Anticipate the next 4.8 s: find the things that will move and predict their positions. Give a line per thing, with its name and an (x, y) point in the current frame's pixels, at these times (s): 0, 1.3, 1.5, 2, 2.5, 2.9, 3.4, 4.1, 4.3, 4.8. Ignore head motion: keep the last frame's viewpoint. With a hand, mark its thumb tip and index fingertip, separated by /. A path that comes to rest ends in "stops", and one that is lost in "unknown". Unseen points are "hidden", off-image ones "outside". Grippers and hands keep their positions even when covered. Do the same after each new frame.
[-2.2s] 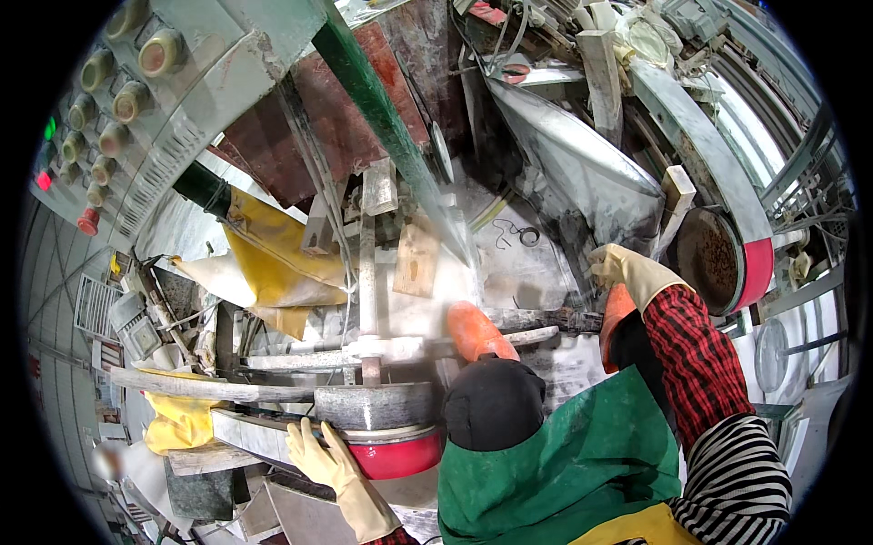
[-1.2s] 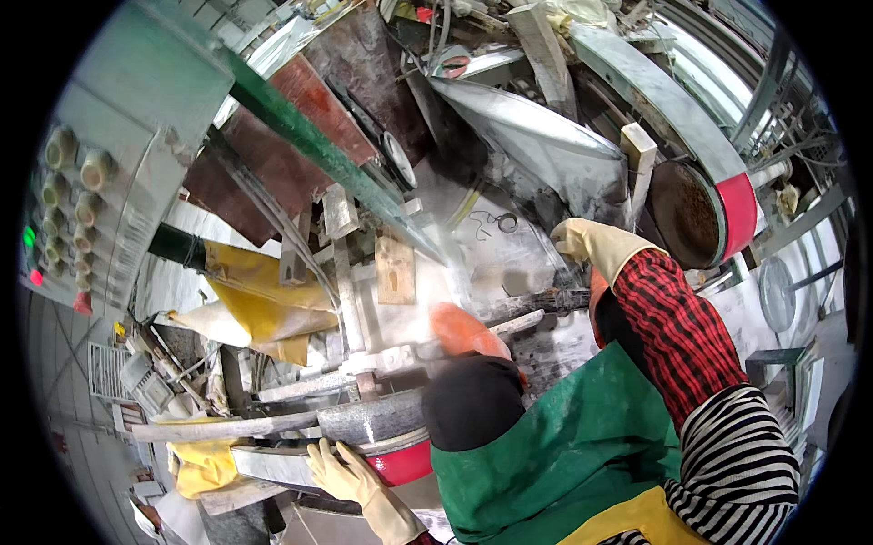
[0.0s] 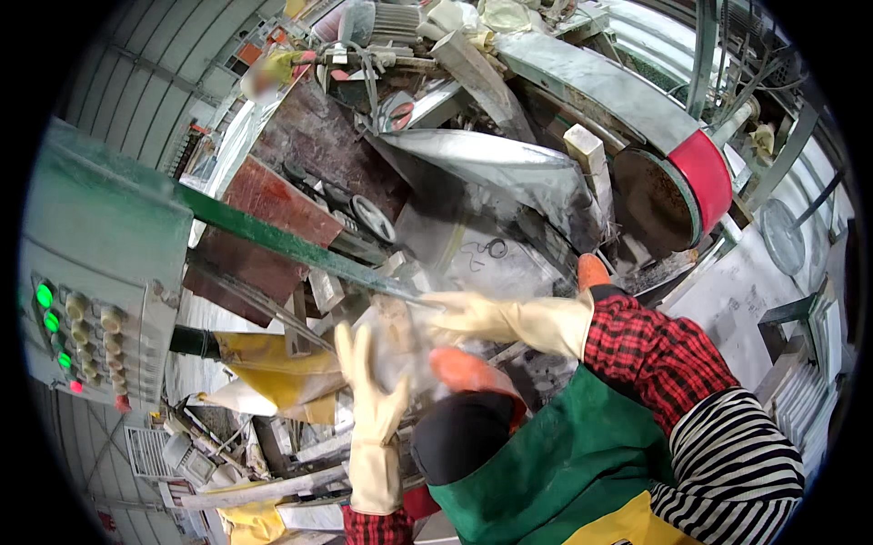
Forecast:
grey marble tile: (396, 349) (701, 157) (695, 144) (688, 143) (666, 131) (666, 131) hidden hidden hidden hidden
grey marble tile: hidden hidden hidden hidden hidden (316, 514) (330, 521) (337, 515) (343, 513) (348, 515)
left hand: (404, 375)/(365, 331) (344, 493)/(333, 491) (346, 491)/(336, 488) (349, 492)/(337, 490) (350, 487)/(337, 484) (357, 491)/(342, 489) (360, 498)/(347, 494) (367, 494)/(353, 491) (369, 491)/(356, 488) (375, 490)/(359, 488)
right hand: (439, 323)/(424, 305) (693, 168)/(702, 158) (698, 161)/(706, 155) (701, 164)/(711, 154) (539, 192)/(534, 176) (536, 260)/(535, 248) (537, 264)/(539, 264) (536, 263)/(538, 267) (543, 267)/(539, 259) (533, 265)/(529, 263)

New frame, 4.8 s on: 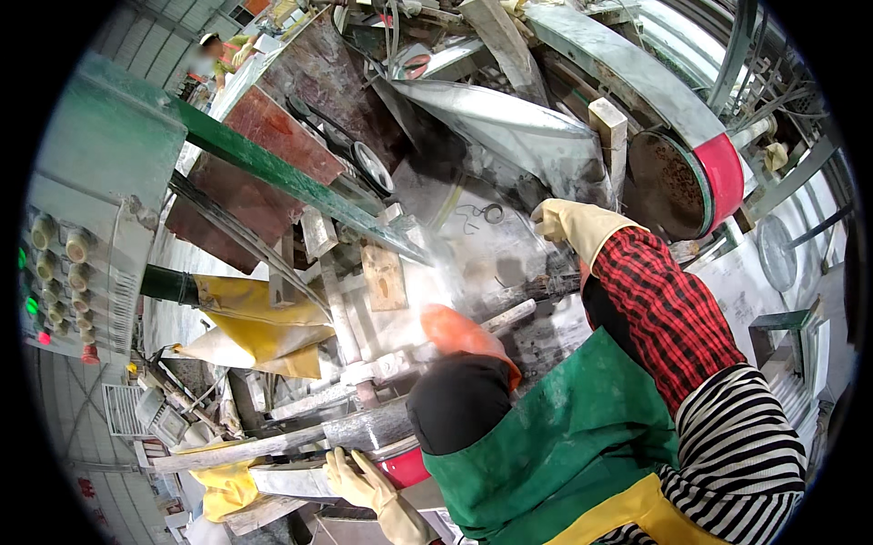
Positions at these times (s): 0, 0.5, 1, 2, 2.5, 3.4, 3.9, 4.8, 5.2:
grey marble tile: (325, 482) (326, 481) (398, 290) (701, 139) (726, 147) (700, 128) (700, 128) hidden hidden
grey marble tile: hidden hidden hidden hidden hidden (292, 478) (301, 481) (312, 479) (318, 482)
left hand: (354, 456)/(337, 453) (345, 459)/(322, 456) (400, 321)/(365, 267) (318, 453)/(306, 451) (321, 451)/(308, 447) (330, 447)/(315, 446) (338, 453)/(326, 452) (345, 449)/(331, 448) (349, 450)/(333, 449)
right hand: (533, 232)/(528, 230) (526, 232)/(518, 229) (437, 265)/(422, 242) (698, 148)/(709, 138) (713, 147)/(719, 139) (525, 184)/(514, 166) (539, 242)/(532, 235) (544, 245)/(546, 245) (540, 243)/(539, 240)

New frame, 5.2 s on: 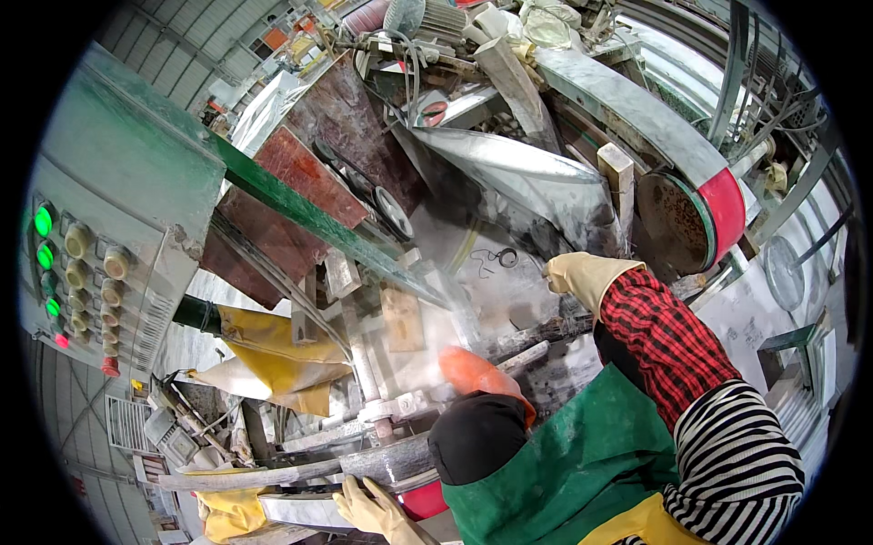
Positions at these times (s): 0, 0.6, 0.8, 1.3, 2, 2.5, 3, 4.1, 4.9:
grey marble tile: (331, 511) (332, 508) (335, 509) (425, 266) (720, 188) (711, 179) (716, 175) hidden hidden
left hand: (365, 482)/(349, 480) (365, 498)/(336, 495) (371, 494)/(335, 485) (441, 315)/(415, 261) (339, 477)/(320, 466) (340, 485)/(325, 484) (346, 486)/(334, 481) (367, 480)/(352, 475) (365, 493)/(346, 487)
right hand: (555, 285)/(555, 282) (549, 288)/(545, 284) (528, 295)/(516, 284) (434, 267)/(430, 228) (723, 190)/(730, 182) (714, 185)/(720, 175) (721, 205)/(723, 197) (544, 285)/(536, 274) (546, 299)/(536, 289)

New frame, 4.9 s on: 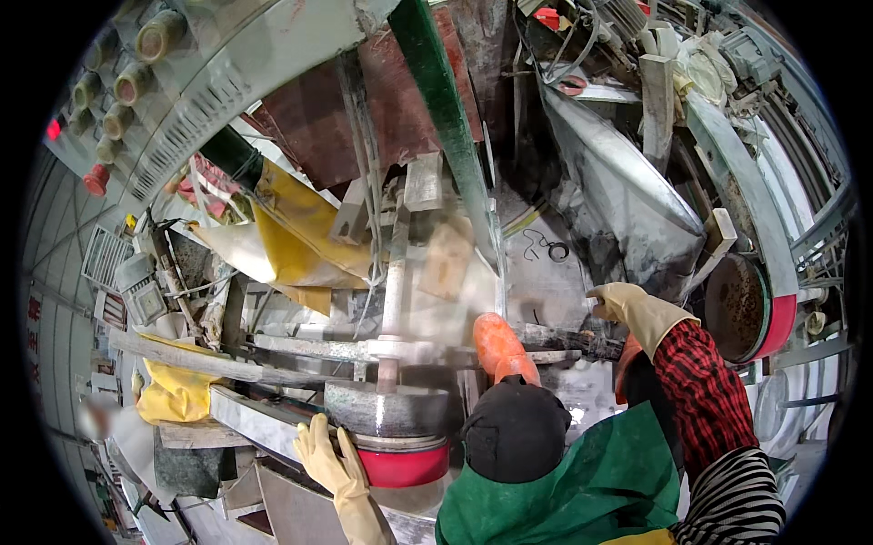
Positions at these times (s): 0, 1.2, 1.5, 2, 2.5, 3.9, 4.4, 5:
grey marble tile: (308, 443) (302, 441) (297, 443) (529, 288) (658, 222) (780, 274) stops
left hand: (340, 433)/(322, 419) (337, 430)/(301, 419) (331, 431)/(301, 415) (502, 321)/(513, 250) (420, 323)/(415, 283) (311, 419)/(295, 405) (319, 425)/(304, 414) (326, 426)/(311, 415)
right hand: (599, 311)/(591, 297) (595, 312)/(586, 298) (593, 312)/(584, 303) (548, 289)/(529, 259) (631, 233)/(654, 220) (771, 286)/(775, 278) (597, 297)/(588, 279) (603, 317)/(598, 307)

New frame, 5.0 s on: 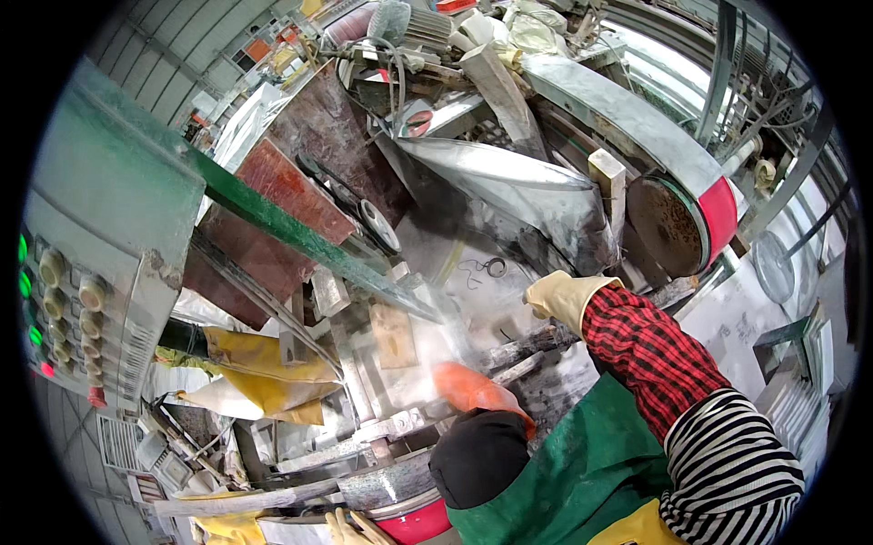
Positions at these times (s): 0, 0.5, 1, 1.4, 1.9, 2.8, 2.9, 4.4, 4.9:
grey marble tile: (319, 533) (320, 532) (326, 528) (330, 530) (339, 532) hidden hidden (712, 176) (685, 158)
left hand: (352, 514)/(338, 510) (353, 514)/(339, 510) (358, 511)/(344, 509) (365, 510)/(349, 508) (372, 509)/(354, 508) (368, 507)/(340, 491) (368, 500)/(338, 482) (342, 506)/(329, 502) (352, 503)/(336, 502)
right hand: (544, 312)/(537, 305) (538, 313)/(536, 308) (534, 314)/(529, 308) (535, 314)/(528, 309) (535, 316)/(527, 309) (492, 323)/(483, 310) (478, 323)/(468, 308) (703, 181)/(706, 177) (601, 171)/(602, 158)

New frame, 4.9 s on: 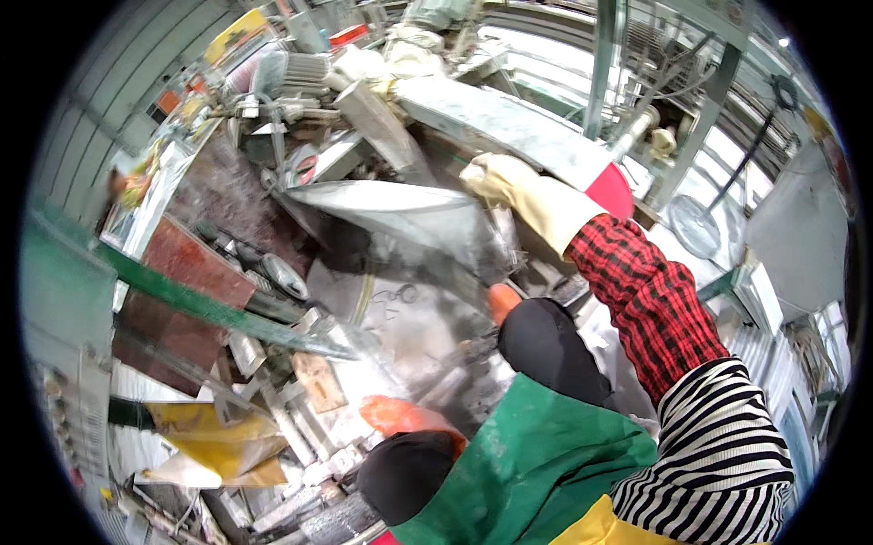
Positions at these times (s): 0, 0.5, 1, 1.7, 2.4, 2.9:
right hand: (474, 186)/(477, 172) (425, 298)/(417, 287) (448, 311)/(451, 311) (446, 315)/(437, 305) (438, 318)/(424, 307) (401, 338)/(384, 325)

